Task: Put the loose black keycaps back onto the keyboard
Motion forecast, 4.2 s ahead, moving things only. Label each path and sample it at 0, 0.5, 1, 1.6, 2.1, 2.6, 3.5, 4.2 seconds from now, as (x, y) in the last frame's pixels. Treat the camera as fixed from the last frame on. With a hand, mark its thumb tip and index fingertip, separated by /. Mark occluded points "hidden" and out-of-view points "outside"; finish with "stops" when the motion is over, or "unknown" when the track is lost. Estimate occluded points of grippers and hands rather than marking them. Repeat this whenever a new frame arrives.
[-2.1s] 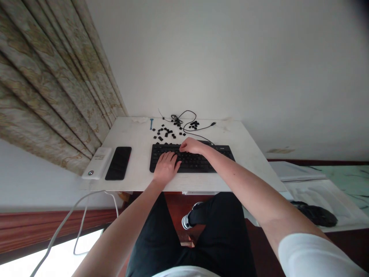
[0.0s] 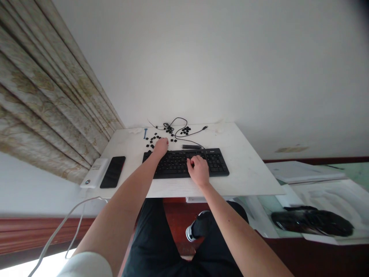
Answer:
small black keycap: (167, 141) (170, 155) (177, 162) (187, 161) (170, 157) (163, 152) (164, 156) (164, 160)
left hand: (168, 145)/(169, 144) (168, 156)/(170, 152) (178, 163)/(176, 160) (154, 169)/(155, 166) (156, 169)/(155, 165) (160, 175)/(154, 180) (157, 174)/(156, 178) (157, 174)/(156, 177)
right hand: (189, 160)/(191, 166) (189, 159)/(190, 164) (179, 169)/(179, 162) (187, 163)/(186, 163) (168, 161)/(168, 158) (161, 153)/(162, 151) (165, 158)/(163, 157) (165, 161)/(163, 159)

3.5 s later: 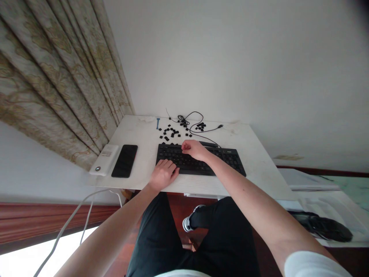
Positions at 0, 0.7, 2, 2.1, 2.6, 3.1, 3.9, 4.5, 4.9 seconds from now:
left hand: (178, 169)/(174, 173) (177, 169)/(175, 172) (178, 168)/(177, 167) (179, 168)/(177, 166) (178, 169)/(177, 167) (177, 167)/(176, 166) (177, 138)/(178, 135) (181, 138)/(181, 138) (183, 138)/(182, 136)
right hand: (183, 153)/(182, 151) (182, 156)/(181, 153) (181, 158)/(182, 152) (182, 158)/(182, 152) (182, 158)/(183, 152) (181, 159)/(182, 153) (207, 161)/(207, 164) stops

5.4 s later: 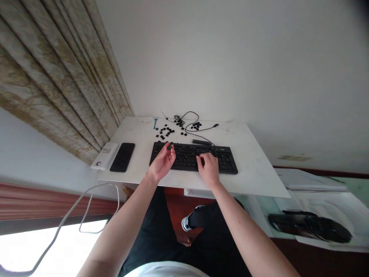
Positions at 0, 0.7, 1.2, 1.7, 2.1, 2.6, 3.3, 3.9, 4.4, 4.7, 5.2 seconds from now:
small black keycap: (170, 145) (181, 165) (196, 165) (195, 156) stops
left hand: (166, 146)/(170, 145) (179, 165)/(179, 163) (173, 162)/(173, 161) (174, 163)/(174, 158) (174, 163)/(174, 158) (174, 163)/(174, 158) (173, 165)/(165, 173) (176, 168)/(167, 175) (175, 167)/(168, 174) stops
right hand: (199, 158)/(199, 160) (180, 169)/(178, 164) (195, 167)/(194, 165) (194, 159)/(194, 158) (194, 159)/(193, 159) (193, 159)/(194, 158) (193, 160)/(194, 158) (193, 160)/(194, 158) stops

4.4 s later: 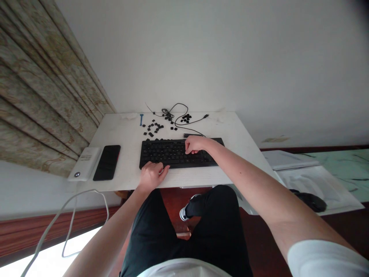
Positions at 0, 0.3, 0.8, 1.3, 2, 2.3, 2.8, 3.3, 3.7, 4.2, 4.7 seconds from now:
left hand: (167, 167)/(160, 175) (166, 166)/(161, 174) (166, 166)/(161, 173) (165, 166)/(161, 173) (164, 166)/(160, 173) (157, 161)/(156, 167) (156, 160)/(156, 161) (167, 165)/(167, 160) stops

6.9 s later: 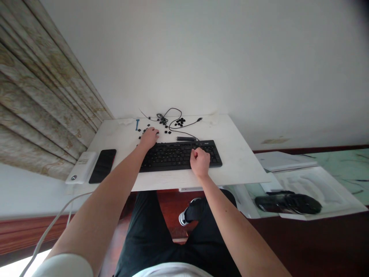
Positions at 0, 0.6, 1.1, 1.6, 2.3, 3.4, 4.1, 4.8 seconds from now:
small black keycap: hidden (157, 130) (159, 158) (160, 165) (162, 147) (159, 148) (159, 143) (160, 143)
left hand: (157, 136)/(159, 133) (157, 133)/(158, 130) (156, 158)/(156, 156) (154, 164)/(159, 164) (158, 166)/(156, 156) stops
right hand: (194, 151)/(194, 158) (194, 152)/(194, 159) (181, 156)/(184, 161) (159, 170)/(159, 166) (159, 150)/(161, 147) (161, 150)/(160, 151) (158, 143)/(157, 144) (159, 144)/(160, 142)

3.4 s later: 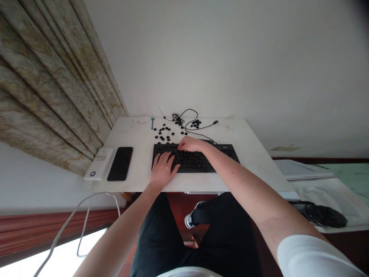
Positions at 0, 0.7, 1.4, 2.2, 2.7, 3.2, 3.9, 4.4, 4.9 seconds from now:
small black keycap: (179, 148) (180, 144) (181, 144) (177, 148) (177, 148) (178, 148) (178, 146) (178, 145) (186, 136)
right hand: (181, 151)/(179, 152) (179, 144)/(178, 145) (180, 145)/(181, 143) (179, 150)/(176, 149) (179, 152)/(176, 149) (178, 152)/(177, 150) (180, 149)/(177, 149) (180, 148)/(177, 148) (183, 142)/(183, 142)

